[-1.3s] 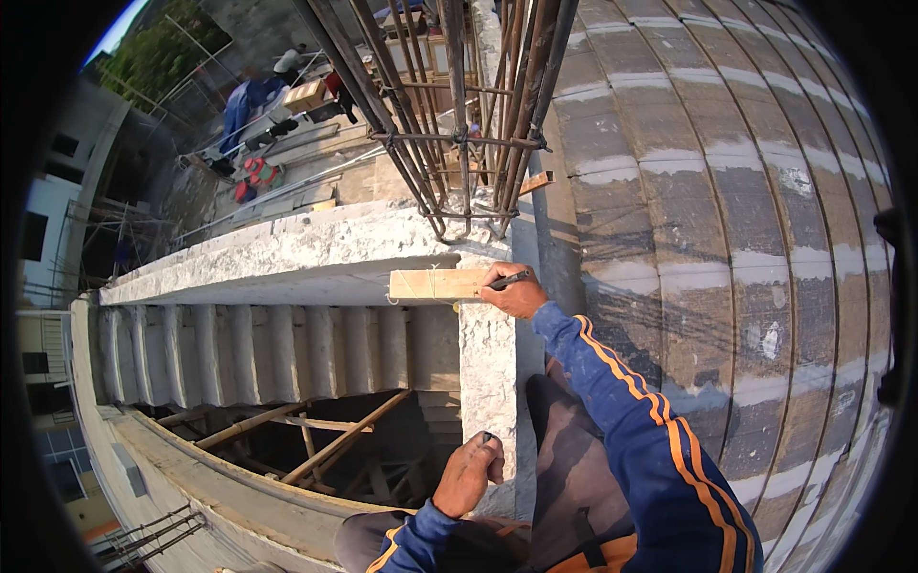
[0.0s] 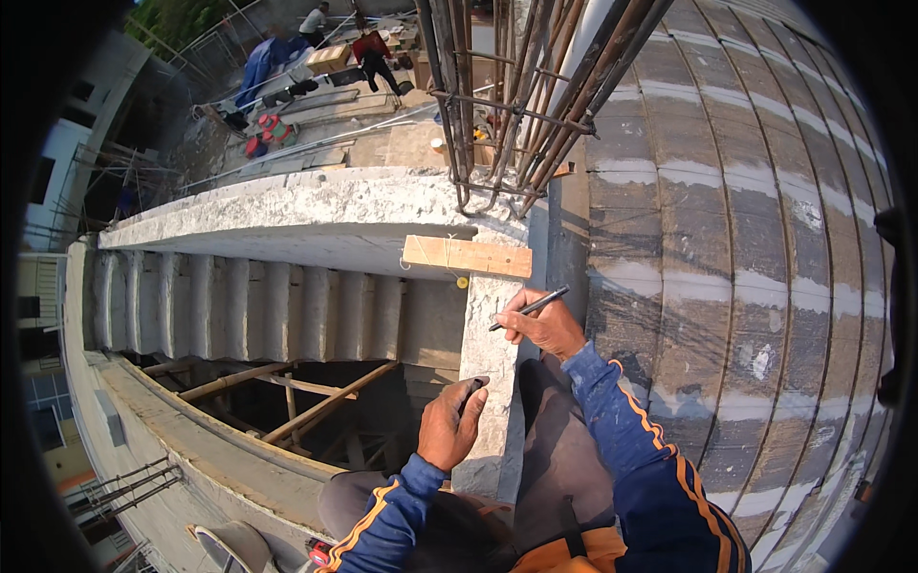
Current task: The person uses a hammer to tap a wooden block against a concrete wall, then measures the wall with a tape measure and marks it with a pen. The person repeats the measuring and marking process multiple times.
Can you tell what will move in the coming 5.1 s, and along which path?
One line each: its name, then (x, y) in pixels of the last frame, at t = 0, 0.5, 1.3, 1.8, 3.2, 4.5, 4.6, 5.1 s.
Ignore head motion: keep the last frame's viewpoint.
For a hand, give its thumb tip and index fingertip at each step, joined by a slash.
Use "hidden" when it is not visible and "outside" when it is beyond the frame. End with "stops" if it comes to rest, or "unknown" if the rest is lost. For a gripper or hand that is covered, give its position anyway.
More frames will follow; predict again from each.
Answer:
black marker pen: (531, 308) (525, 353) (522, 365) (503, 367) (237, 562) hidden hidden hidden
red tape measure with yellow blade: (318, 553) (318, 553) (318, 553) (318, 553) (318, 553) (419, 368) (405, 344) (414, 281)
left hand: (484, 392)/(484, 384) (491, 398)/(487, 380) (495, 405)/(492, 394) (495, 405)/(495, 403) (248, 570)/outside (420, 391)/(426, 354) (408, 362)/(412, 340) (410, 282)/(403, 272)
right hand: (501, 319)/(508, 320) (494, 373)/(504, 373) (498, 373)/(494, 387) (489, 371)/(492, 383) (328, 474)/(330, 448) (455, 373)/(454, 374) (475, 346)/(473, 347) (488, 281)/(491, 282)

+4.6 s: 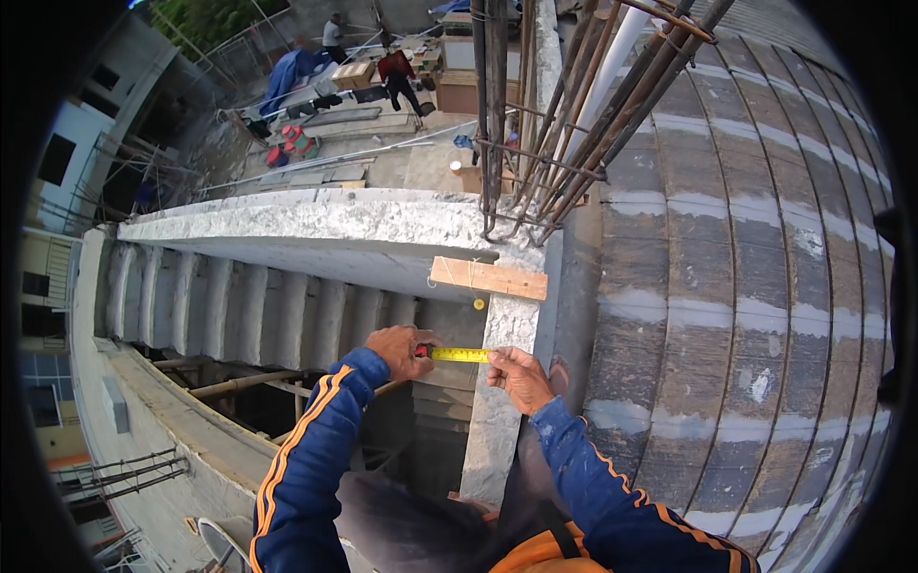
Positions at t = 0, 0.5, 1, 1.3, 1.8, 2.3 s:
red tape measure with yellow blade: (426, 351) (436, 293) (442, 292) stops
left hand: (431, 365)/(435, 346) (435, 293)/(428, 284) (440, 289)/(432, 281) stops
right hand: (493, 354)/(490, 355) (506, 297)/(508, 298) stops

